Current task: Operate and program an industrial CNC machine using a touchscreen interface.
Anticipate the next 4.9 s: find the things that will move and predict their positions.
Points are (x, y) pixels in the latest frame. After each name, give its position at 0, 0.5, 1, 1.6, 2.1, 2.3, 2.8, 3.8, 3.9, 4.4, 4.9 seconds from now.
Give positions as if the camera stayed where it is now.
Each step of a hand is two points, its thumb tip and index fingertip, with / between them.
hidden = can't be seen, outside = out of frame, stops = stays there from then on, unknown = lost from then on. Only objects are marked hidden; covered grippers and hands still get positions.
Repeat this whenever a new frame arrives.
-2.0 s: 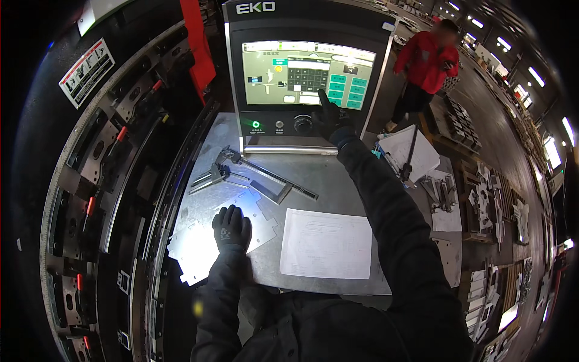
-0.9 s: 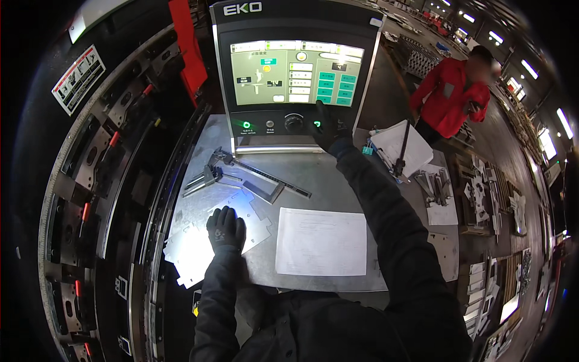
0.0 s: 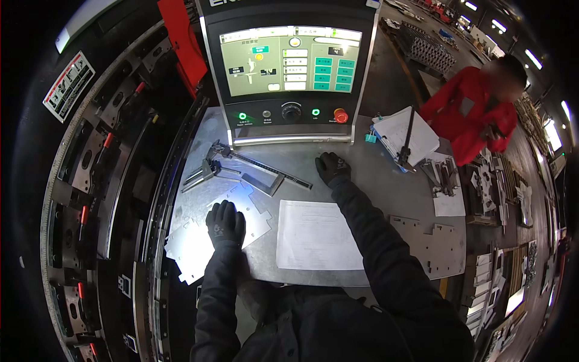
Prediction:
right hand: (318, 157)/(324, 159) (319, 158)/(325, 159) (318, 155)/(322, 150) (270, 113)/(271, 88) (289, 93)/(299, 66) (305, 76)/(319, 48) (307, 75)/(318, 49) (232, 77)/(234, 47) (229, 80)/(230, 50) (255, 90)/(256, 62) (311, 104)/(316, 78)

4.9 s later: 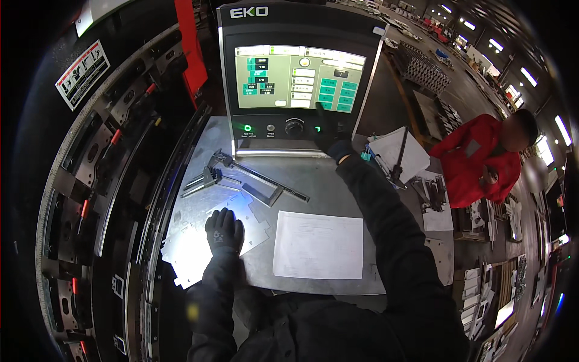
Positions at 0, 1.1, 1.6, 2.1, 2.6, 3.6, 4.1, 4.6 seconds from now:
right hand: (308, 121)/(315, 97) (299, 114)/(309, 86) (326, 96)/(343, 73) (318, 96)/(332, 73) (250, 96)/(254, 65) (249, 101)/(251, 72) (242, 97)/(246, 68) (253, 94)/(261, 65)

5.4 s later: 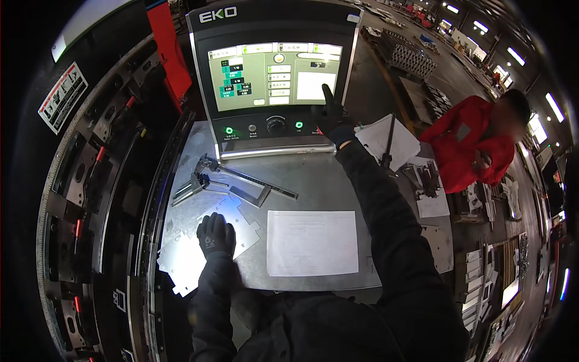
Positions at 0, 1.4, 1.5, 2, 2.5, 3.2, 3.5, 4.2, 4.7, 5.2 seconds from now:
right hand: (315, 105)/(324, 81) (269, 125)/(268, 99) (259, 129)/(257, 101) (295, 99)/(308, 75) (301, 95)/(312, 71) (232, 103)/(235, 75) (213, 93)/(219, 63) (233, 92)/(238, 64) (281, 119)/(287, 92) (306, 115)/(313, 90)

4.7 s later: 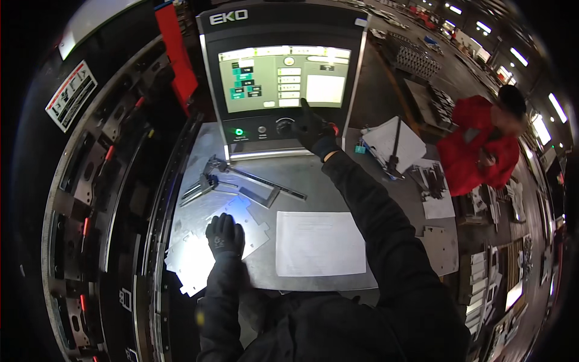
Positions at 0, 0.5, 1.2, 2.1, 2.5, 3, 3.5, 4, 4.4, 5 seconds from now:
right hand: (293, 121)/(299, 94) (317, 117)/(325, 92) (326, 118)/(336, 96) (267, 126)/(269, 97) (325, 92)/(341, 68) (304, 97)/(315, 72) (233, 96)/(235, 68) (247, 109)/(249, 81) (245, 93)/(249, 64) (307, 120)/(317, 92)

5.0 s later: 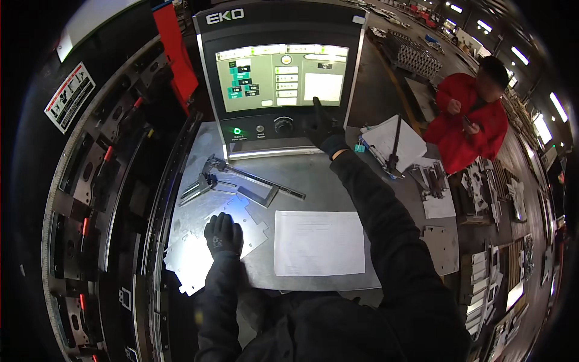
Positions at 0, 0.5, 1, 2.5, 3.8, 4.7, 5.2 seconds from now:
right hand: (303, 120)/(313, 92) (314, 114)/(322, 88) (328, 118)/(337, 97) (317, 151)/(322, 149) (319, 162)/(324, 161) stops

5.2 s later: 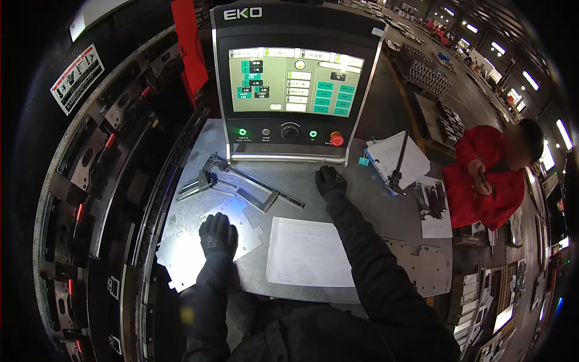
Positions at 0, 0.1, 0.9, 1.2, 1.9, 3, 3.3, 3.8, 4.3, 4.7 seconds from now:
right hand: (317, 171)/(322, 171) (316, 171)/(321, 171) (304, 165)/(306, 155) (271, 128)/(272, 104) (315, 180)/(315, 171) (319, 180)/(320, 174) (323, 179)/(320, 169) (339, 176)/(337, 165) (328, 183)/(328, 174) (326, 187)/(328, 177)

